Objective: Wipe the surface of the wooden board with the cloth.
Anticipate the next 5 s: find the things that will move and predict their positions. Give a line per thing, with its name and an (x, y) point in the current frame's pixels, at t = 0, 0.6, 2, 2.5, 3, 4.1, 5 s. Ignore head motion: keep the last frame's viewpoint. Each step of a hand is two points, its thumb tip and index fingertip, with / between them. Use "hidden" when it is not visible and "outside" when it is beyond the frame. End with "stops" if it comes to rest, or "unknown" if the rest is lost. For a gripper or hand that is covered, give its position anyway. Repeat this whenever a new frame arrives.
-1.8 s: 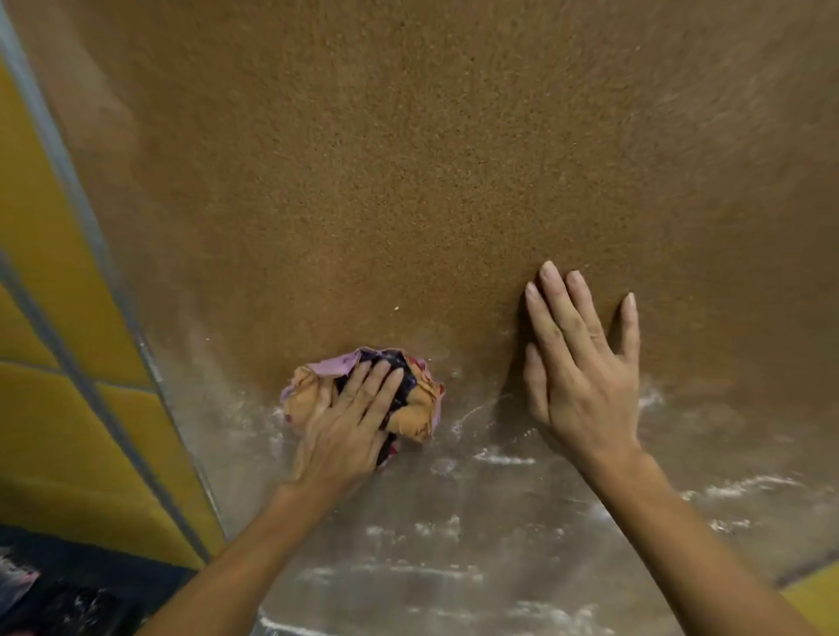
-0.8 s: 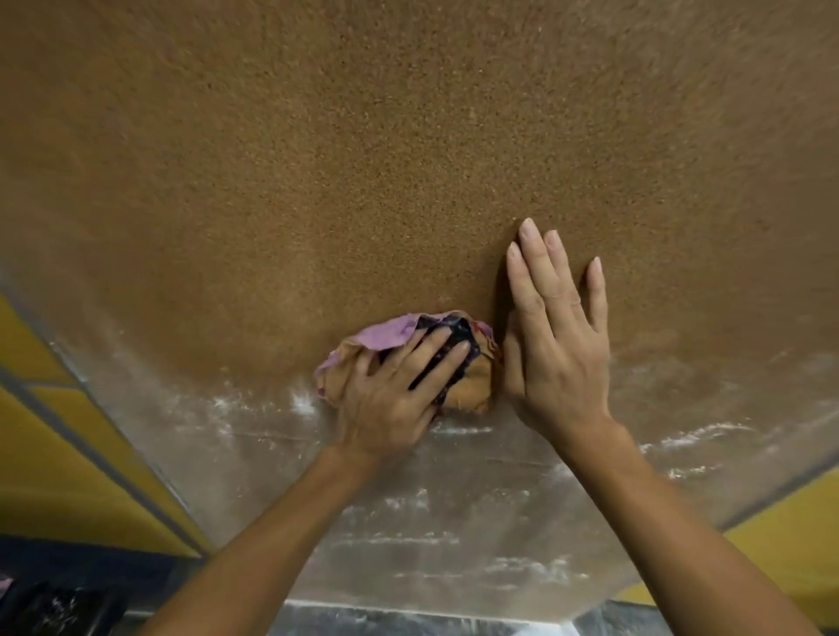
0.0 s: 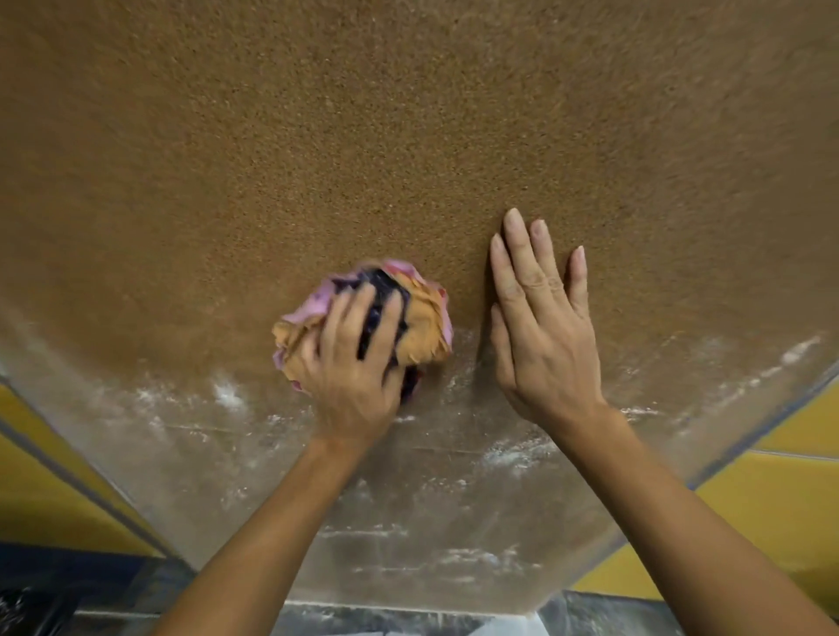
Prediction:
orange, pink and navy cloth: (364, 325) (440, 376) (547, 322) (626, 349) (674, 355) (735, 393) (722, 418)
left hand: (397, 338)/(388, 288) (460, 392)/(465, 341) (576, 329)/(588, 279) (650, 360)/(667, 313) (692, 366)/(721, 319) (739, 401)/(790, 360) (731, 433)/(777, 397)
right hand: (508, 297)/(510, 233) (573, 308)/(574, 243) (679, 315)/(711, 264) (761, 309)/(788, 265) (817, 326)/outside outside outside

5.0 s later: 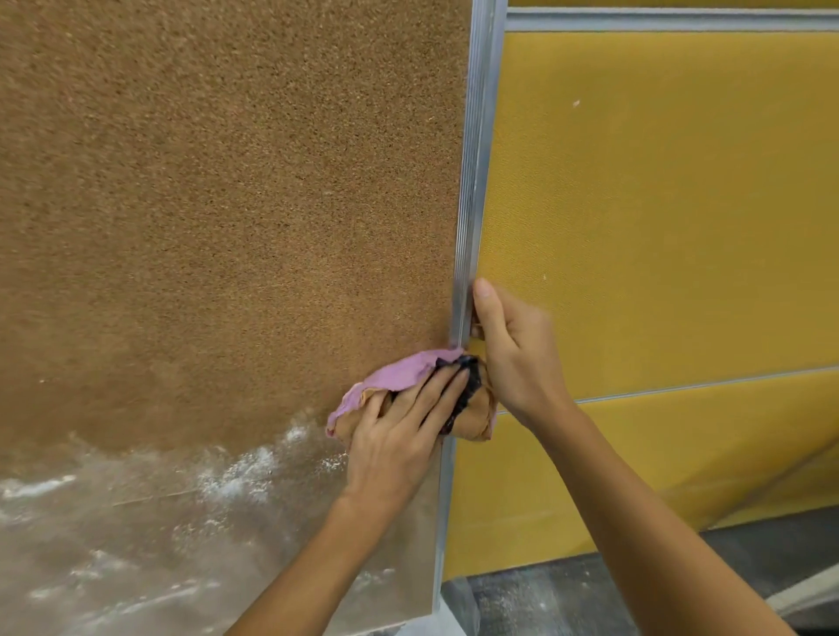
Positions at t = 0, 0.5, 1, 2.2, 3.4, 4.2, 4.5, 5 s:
orange, pink and navy cloth: (414, 396) (463, 328) (462, 383) (420, 430) (416, 440) (320, 495) (327, 440) (287, 466)
left hand: (435, 408)/(453, 363) (478, 341)/(464, 281) (479, 404)/(463, 342) (228, 356)/(217, 315) (184, 454)/(164, 414) (182, 451)/(166, 416) (180, 455)/(169, 415) (158, 465)/(165, 419)
right hand: (484, 280)/(482, 328) (514, 406)/(526, 369) (460, 446)/(488, 389) (435, 418)/(447, 400) (380, 436)/(396, 399) (293, 493)/(277, 470) (292, 438)/(292, 402) (256, 468)/(239, 445)

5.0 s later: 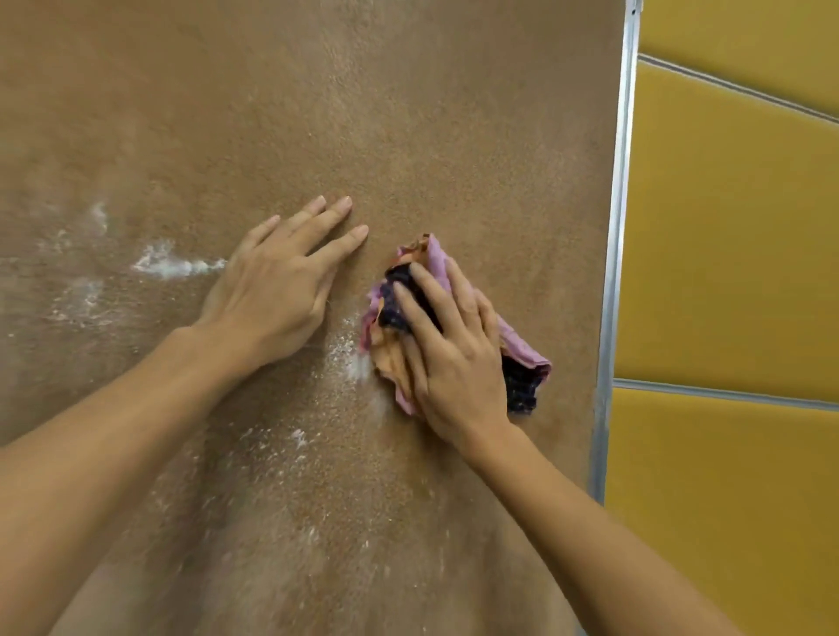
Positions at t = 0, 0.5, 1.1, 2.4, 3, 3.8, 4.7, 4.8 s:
orange, pink and navy cloth: (442, 334) (375, 378) (318, 372) (233, 342) (173, 291) (94, 281) outside outside
left hand: (334, 262)/(358, 227) (197, 264)/(184, 208) (87, 276)/(65, 222) (70, 267)/(69, 224) outside outside outside outside
right hand: (405, 332)/(405, 287) (329, 370)/(333, 319) (287, 358)/(290, 312) (194, 316)/(194, 272) (134, 251)/(165, 212) (71, 233)/(112, 200) outside outside

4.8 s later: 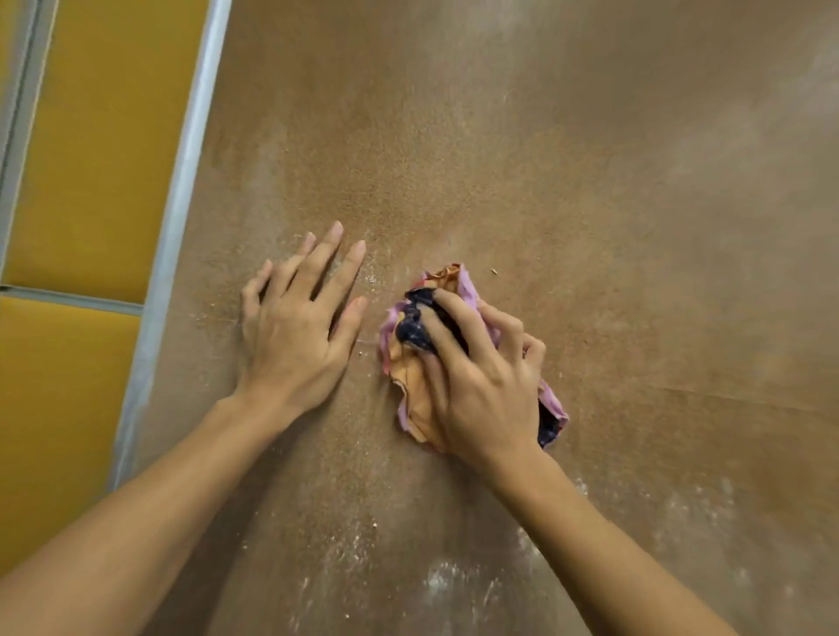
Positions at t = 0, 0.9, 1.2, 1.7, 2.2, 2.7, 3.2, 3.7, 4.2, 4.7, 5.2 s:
orange, pink and navy cloth: (461, 361) (441, 334) (385, 356) (347, 317) (253, 309) (215, 318) (277, 329) (352, 367) (225, 394) (190, 443) (162, 491)
left hand: (355, 298)/(352, 242) (285, 287)/(314, 238) (210, 302)/(248, 246) (127, 317)/(146, 293) (145, 322)/(151, 301) (139, 328)/(152, 299) (161, 338)/(152, 302) (160, 339)/(149, 305) (129, 331)/(161, 316) (148, 341)/(149, 308) (142, 342)/(157, 317)
right hand: (427, 348)/(426, 310) (409, 305)/(417, 263) (348, 339)/(353, 294) (309, 284)/(316, 236) (206, 297)/(222, 242) (162, 297)/(206, 245) (249, 302)/(270, 249) (325, 334)/(348, 288) (186, 370)/(200, 316) (156, 420)/(167, 369) (147, 452)/(155, 403)

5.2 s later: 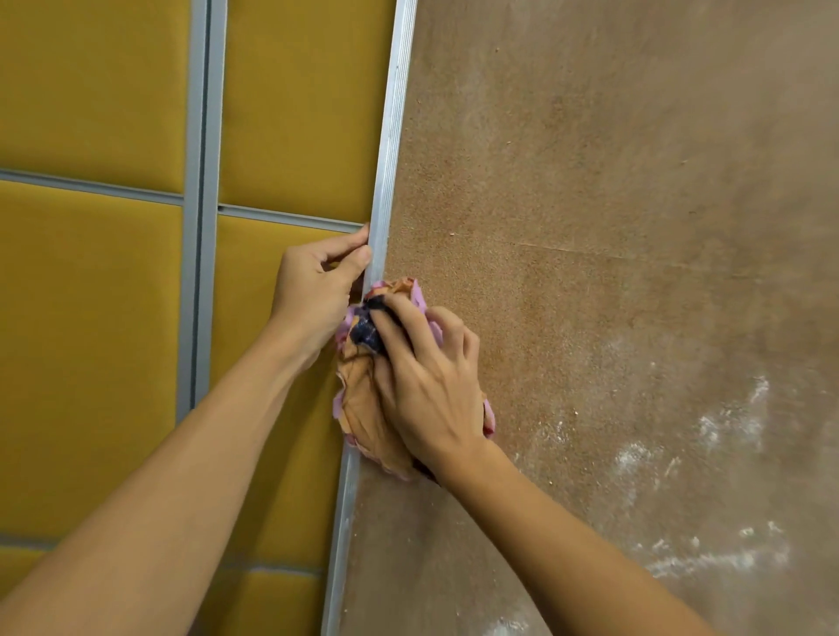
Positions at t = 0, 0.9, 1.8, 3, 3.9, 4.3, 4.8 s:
orange, pink and navy cloth: (404, 380) (411, 382) (407, 353) (482, 380) (472, 422) (494, 427) (549, 366)
left hand: (363, 253)/(365, 231) (366, 252)/(365, 230) (367, 259)/(360, 239) (381, 289)/(366, 261) (522, 402)/(474, 346) (550, 413)/(499, 378) (595, 339)/(535, 295)
right hand: (385, 349)/(384, 307) (377, 356)/(374, 319) (383, 324)/(388, 295) (460, 355)/(460, 316) (700, 422)/(698, 369) (727, 322)/(743, 275) (734, 322)/(749, 273)

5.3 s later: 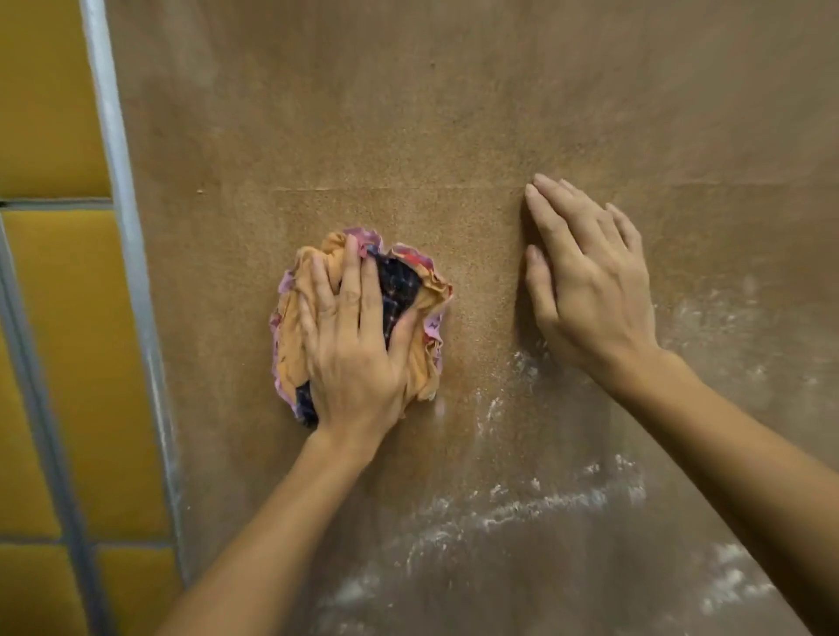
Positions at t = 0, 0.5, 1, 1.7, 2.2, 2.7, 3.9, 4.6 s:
orange, pink and navy cloth: (359, 328) (426, 311) (477, 325) (559, 290) (599, 265) (652, 335) (749, 300) (814, 377)
left hand: (409, 303)/(361, 255) (477, 295)/(435, 242) (517, 294)/(464, 252) (600, 265)/(554, 220) (651, 237)/(607, 190) (703, 316)/(669, 264) (791, 277)/(750, 230) outside/(832, 316)
right hand: (541, 243)/(544, 185) (587, 261)/(576, 196) (743, 242)/(751, 180) (747, 246)/(747, 184) (765, 256)/(744, 201) outside outside outside

